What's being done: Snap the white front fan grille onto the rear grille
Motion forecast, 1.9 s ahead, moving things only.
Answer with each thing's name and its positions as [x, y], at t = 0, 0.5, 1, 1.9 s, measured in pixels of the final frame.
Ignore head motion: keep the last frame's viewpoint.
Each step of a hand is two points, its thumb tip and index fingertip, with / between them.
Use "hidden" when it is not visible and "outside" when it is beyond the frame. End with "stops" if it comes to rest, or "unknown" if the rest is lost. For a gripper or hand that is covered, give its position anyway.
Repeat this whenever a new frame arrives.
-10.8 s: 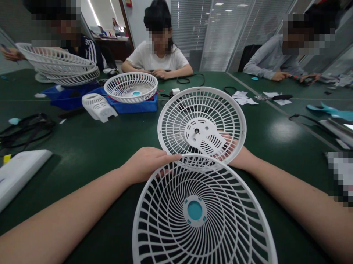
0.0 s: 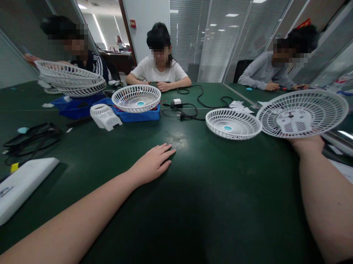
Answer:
white front fan grille with teal center: hidden hidden [198, 152] [198, 206]
left hand: [170, 162]/[175, 151] [170, 161]/[175, 151] [154, 136]/[159, 136] [172, 167]/[177, 156]

